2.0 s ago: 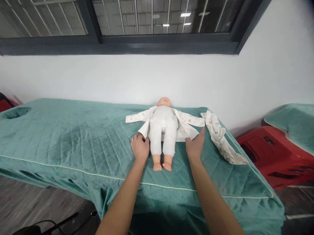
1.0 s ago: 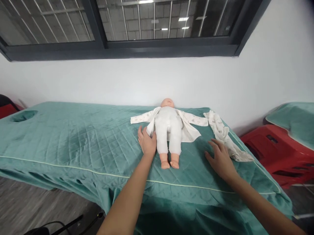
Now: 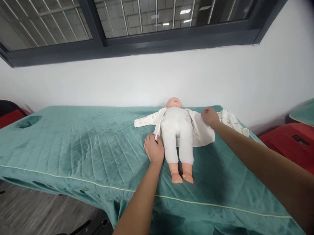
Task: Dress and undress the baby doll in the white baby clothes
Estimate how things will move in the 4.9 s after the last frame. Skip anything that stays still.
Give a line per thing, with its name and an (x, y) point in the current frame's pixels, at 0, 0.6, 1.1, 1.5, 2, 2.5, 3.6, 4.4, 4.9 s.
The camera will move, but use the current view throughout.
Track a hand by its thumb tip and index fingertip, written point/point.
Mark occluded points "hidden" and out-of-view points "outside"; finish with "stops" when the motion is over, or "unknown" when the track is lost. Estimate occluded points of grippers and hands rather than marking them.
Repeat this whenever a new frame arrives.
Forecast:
white long-sleeved baby shirt: (196, 125) (197, 125) (200, 124) (201, 126) (202, 127) (203, 125) (204, 128) (204, 130) (207, 130)
left hand: (157, 137)/(156, 136) (157, 139)/(156, 136) (157, 140)/(154, 134) (157, 139)/(154, 135) (157, 139)/(154, 135) (157, 138)/(155, 136) (155, 141)/(154, 139) (158, 143)/(154, 138) (156, 151)/(152, 144)

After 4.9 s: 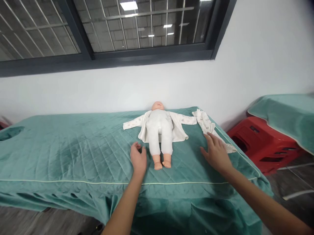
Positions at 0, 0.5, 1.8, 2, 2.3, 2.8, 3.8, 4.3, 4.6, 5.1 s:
white patterned baby pants: (209, 127) hidden (139, 169) (133, 168) (129, 167) (133, 156) (140, 151) (151, 156) (157, 170) (165, 179)
left hand: (142, 148)/(139, 143) (160, 156)/(164, 149) (133, 111)/(129, 119) (132, 115)/(127, 121) (159, 146)/(155, 132) (145, 129)/(157, 136) (152, 143)/(155, 137) (164, 151)/(165, 140) (160, 156)/(161, 158) (162, 159)/(165, 162)

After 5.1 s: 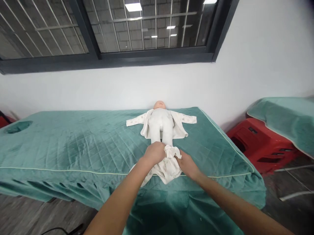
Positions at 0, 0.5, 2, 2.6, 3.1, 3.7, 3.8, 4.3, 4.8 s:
white patterned baby pants: (165, 166) (165, 160) (160, 147) (160, 145) (163, 143) stops
left hand: (163, 152)/(165, 155) (164, 149)/(170, 145) (151, 134)/(150, 135) (155, 134)/(156, 137) (163, 137)/(163, 133) (160, 123)/(158, 127) (160, 123)/(159, 128) (162, 129)/(164, 130) (167, 137)/(164, 131)
right hand: (173, 155)/(171, 154) (177, 155)/(174, 150) (176, 134)/(175, 129) (161, 138)/(159, 138) (163, 128)/(163, 127) (165, 137)/(161, 136) (164, 134)/(161, 134) (164, 134)/(161, 135) (162, 127)/(159, 128)

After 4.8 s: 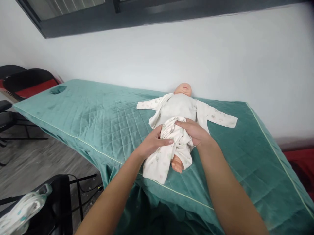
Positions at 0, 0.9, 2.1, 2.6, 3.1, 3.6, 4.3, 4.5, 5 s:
white patterned baby pants: (169, 148) (169, 152) (172, 151) (178, 158) (168, 163) (170, 159) (171, 145) stops
left hand: (175, 142)/(174, 130) (175, 145)/(174, 137) (167, 139)/(170, 138) (169, 156)/(174, 149) (155, 169)/(155, 165) (158, 160)/(157, 162) (155, 132)/(157, 130) (155, 132)/(157, 130) (156, 138)/(159, 135)
right hand: (173, 123)/(170, 123) (171, 132)/(169, 129) (167, 136)/(162, 132) (171, 143)/(169, 140) (169, 147)/(167, 145) (170, 145)/(170, 145) (171, 137)/(171, 137) (171, 135)/(174, 136) (184, 129)/(183, 128)

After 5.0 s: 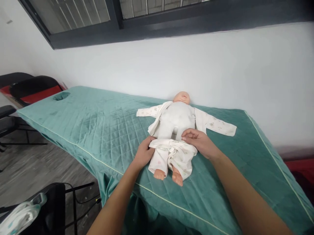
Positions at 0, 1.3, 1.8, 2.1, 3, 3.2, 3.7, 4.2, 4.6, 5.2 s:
left hand: (155, 147)/(159, 143) (157, 116)/(156, 115) (139, 113)/(138, 113) (141, 115)/(139, 114) (157, 131)/(159, 132) (157, 133)/(159, 135) (158, 130)/(158, 131) (159, 140)/(159, 140) (159, 142)/(157, 143) (159, 129)/(159, 131)
right hand: (183, 138)/(183, 137) (201, 128)/(204, 126) (221, 125)/(226, 126) (221, 128)/(225, 127) (189, 137)/(198, 150) (190, 138)/(200, 151) (191, 135)/(195, 144) (174, 149)/(179, 150) (176, 141)/(180, 145) (189, 131)/(192, 136)

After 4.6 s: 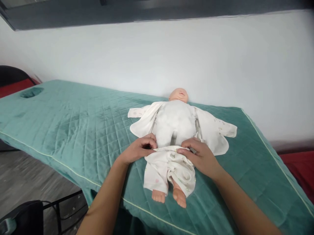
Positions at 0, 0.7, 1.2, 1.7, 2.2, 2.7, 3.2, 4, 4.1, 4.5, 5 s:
white patterned baby pants: (170, 166) (172, 158) (171, 158) (170, 157) (175, 158) (173, 157) (174, 157) (176, 151) (177, 152) (176, 152) (174, 153)
left hand: (158, 152)/(155, 153) (156, 134)/(156, 137) (157, 146)/(158, 140) (159, 138)/(160, 137) (172, 142)/(174, 137) (159, 133)/(160, 131) (161, 132)/(163, 128) (164, 117)/(161, 118) (162, 119)/(160, 119) (161, 128)/(161, 127) (160, 122)/(159, 122)
right hand: (178, 150)/(182, 154) (191, 137)/(193, 141) (192, 150)/(192, 148) (192, 143)/(192, 144) (195, 141)/(194, 143) (194, 140)/(193, 139) (194, 138)/(193, 133) (193, 120)/(195, 125) (194, 124)/(195, 128) (195, 134)/(197, 133) (195, 131)/(196, 131)

